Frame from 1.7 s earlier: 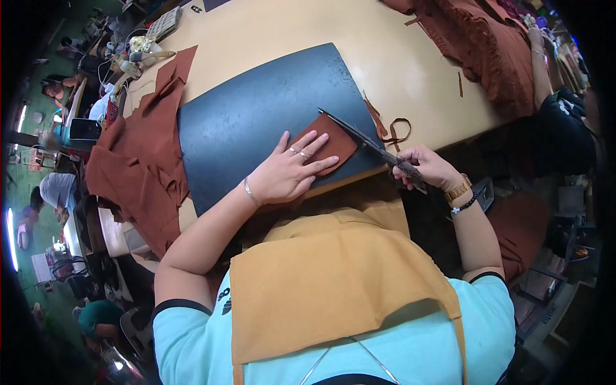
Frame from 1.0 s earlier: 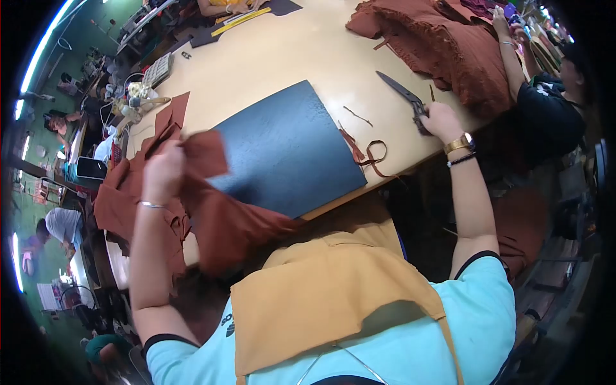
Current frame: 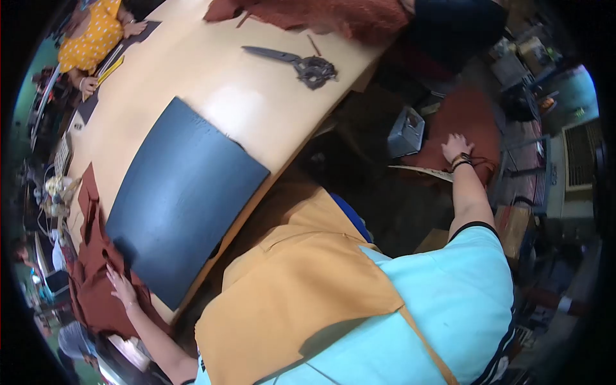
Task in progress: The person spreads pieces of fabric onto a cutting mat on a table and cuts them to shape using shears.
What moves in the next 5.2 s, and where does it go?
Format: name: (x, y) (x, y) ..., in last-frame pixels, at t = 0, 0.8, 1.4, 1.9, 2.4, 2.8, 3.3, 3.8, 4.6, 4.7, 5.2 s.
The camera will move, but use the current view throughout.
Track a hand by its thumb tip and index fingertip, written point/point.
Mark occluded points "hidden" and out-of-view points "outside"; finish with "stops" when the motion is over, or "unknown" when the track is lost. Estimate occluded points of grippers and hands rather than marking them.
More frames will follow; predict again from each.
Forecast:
rust-brown fabric piece: (462, 135) (443, 99) (117, 252) (101, 246) (98, 270) (114, 336) (167, 369) (51, 197) (92, 216) (91, 216) (97, 269)
left hand: (119, 271)/(109, 262) (169, 231)/(148, 218) (161, 233)/(138, 220) (113, 204)/(100, 191) (127, 248)/(113, 219) (137, 240)/(126, 217) (162, 234)/(159, 226) (34, 168)/(34, 152) (160, 200)/(143, 185) (163, 205)/(145, 188) (136, 245)/(121, 229)
right hand: (443, 146)/(450, 136) (437, 27)/(424, 18) (230, 225)/(228, 222) (198, 227)/(183, 201) (215, 198)/(208, 184) (176, 232)/(125, 203) (161, 230)/(150, 220) (74, 116)/(78, 84) (206, 209)/(200, 185) (215, 173)/(213, 151) (298, 70)/(301, 57)

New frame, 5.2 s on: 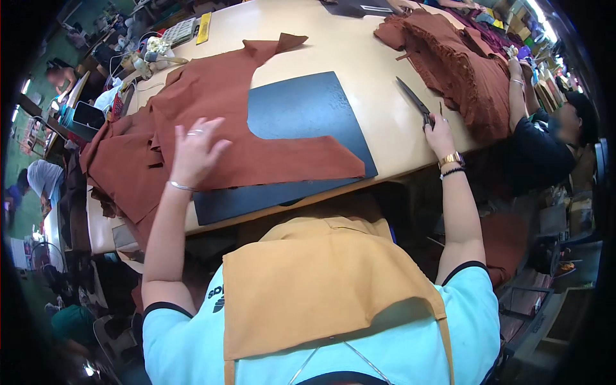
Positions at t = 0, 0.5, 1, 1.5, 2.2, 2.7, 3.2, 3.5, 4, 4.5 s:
large dark metal shears: (423, 109) (423, 116) (410, 128) (371, 191) (359, 186) (360, 188) (358, 180) (358, 180) (358, 177) (357, 174)
left hand: (229, 145)/(223, 122) (307, 140)/(301, 113) (310, 151)/(311, 126) (317, 134)/(317, 121) (324, 162)/(320, 130) (324, 163)/(320, 129) unknown
right hand: (426, 123)/(431, 115) (429, 135)/(436, 133) (412, 139)/(408, 142) (395, 206)/(383, 218) (366, 196)/(364, 209) (367, 204)/(367, 211) (366, 197)/(363, 207) (364, 196)/(361, 206) (362, 194)/(360, 202) (360, 193)/(357, 197)

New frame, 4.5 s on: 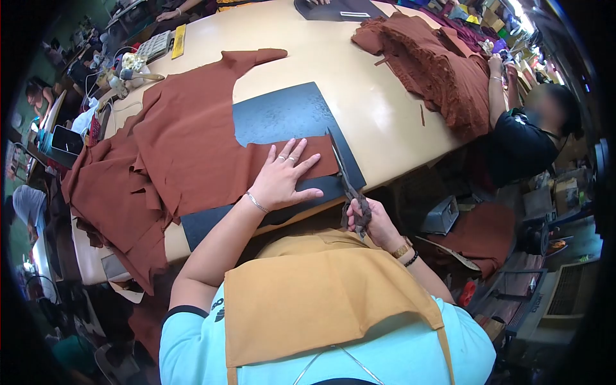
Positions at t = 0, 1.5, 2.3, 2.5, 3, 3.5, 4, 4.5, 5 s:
large dark metal shears: (348, 189) (360, 185) (376, 180) (371, 191) (352, 210) (350, 212) (340, 207) (328, 202) (330, 202)
rust-brown fabric piece: hidden (163, 175) (257, 92) (225, 87) (210, 103) (212, 111) (217, 115) (223, 129) (222, 129)
right hand: (352, 205)/(349, 209) (365, 198)/(360, 208) (377, 202)/(375, 207) (375, 210)/(374, 215) (369, 229)/(372, 234) (381, 224)/(372, 234) (365, 220)/(362, 227) (349, 219)/(353, 224) (349, 221)/(355, 224)

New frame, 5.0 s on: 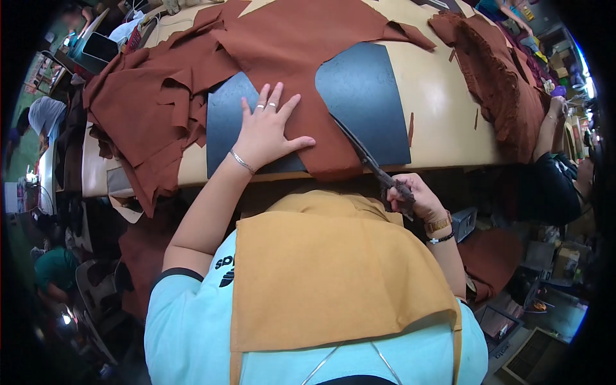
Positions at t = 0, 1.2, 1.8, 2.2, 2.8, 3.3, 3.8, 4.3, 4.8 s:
large dark metal shears: (373, 167) (366, 159) (365, 159) (366, 162) (367, 163) (369, 165) (369, 168) (373, 169) (377, 168)
rust-brown fabric piece: (287, 53) (303, 52) (305, 48) (305, 50) (306, 54) hidden hidden hidden (321, 58)
left hand: (310, 142)/(298, 97) (319, 163)/(302, 112) (303, 132)/(302, 78) unknown
right hand: (388, 193)/(391, 198) (380, 184)/(383, 192) (376, 179)/(378, 189) (376, 183)/(378, 191) (381, 186)/(382, 193) (384, 189)/(384, 194) (381, 191)/(381, 198) (382, 190)/(383, 198) (387, 190)/(385, 199)

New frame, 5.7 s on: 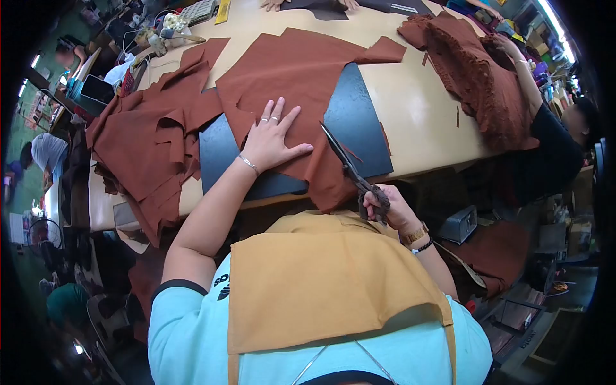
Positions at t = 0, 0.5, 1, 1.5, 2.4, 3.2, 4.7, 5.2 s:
rust-brown fabric piece: (284, 91) (280, 95) (283, 95) (281, 100) (276, 107) (275, 112) (277, 132) hidden
right hand: (366, 192)/(366, 203) (367, 195)/(367, 203) (370, 195)/(369, 203) (373, 187)/(368, 201) (367, 188)/(366, 200) (364, 180)/(362, 191) (365, 184)/(363, 191) (369, 181)/(367, 195)

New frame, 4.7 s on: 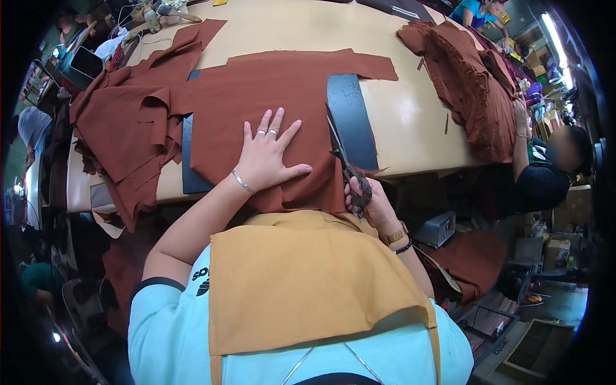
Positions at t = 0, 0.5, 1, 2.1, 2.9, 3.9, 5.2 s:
rust-brown fabric piece: (265, 120) hidden hidden (271, 132) hidden hidden hidden
right hand: (351, 182)/(348, 189) (355, 179)/(351, 192) (355, 183)/(353, 195) (356, 184)/(355, 196) (352, 176)/(353, 190) (351, 178)/(352, 189) (355, 187)/(354, 199)

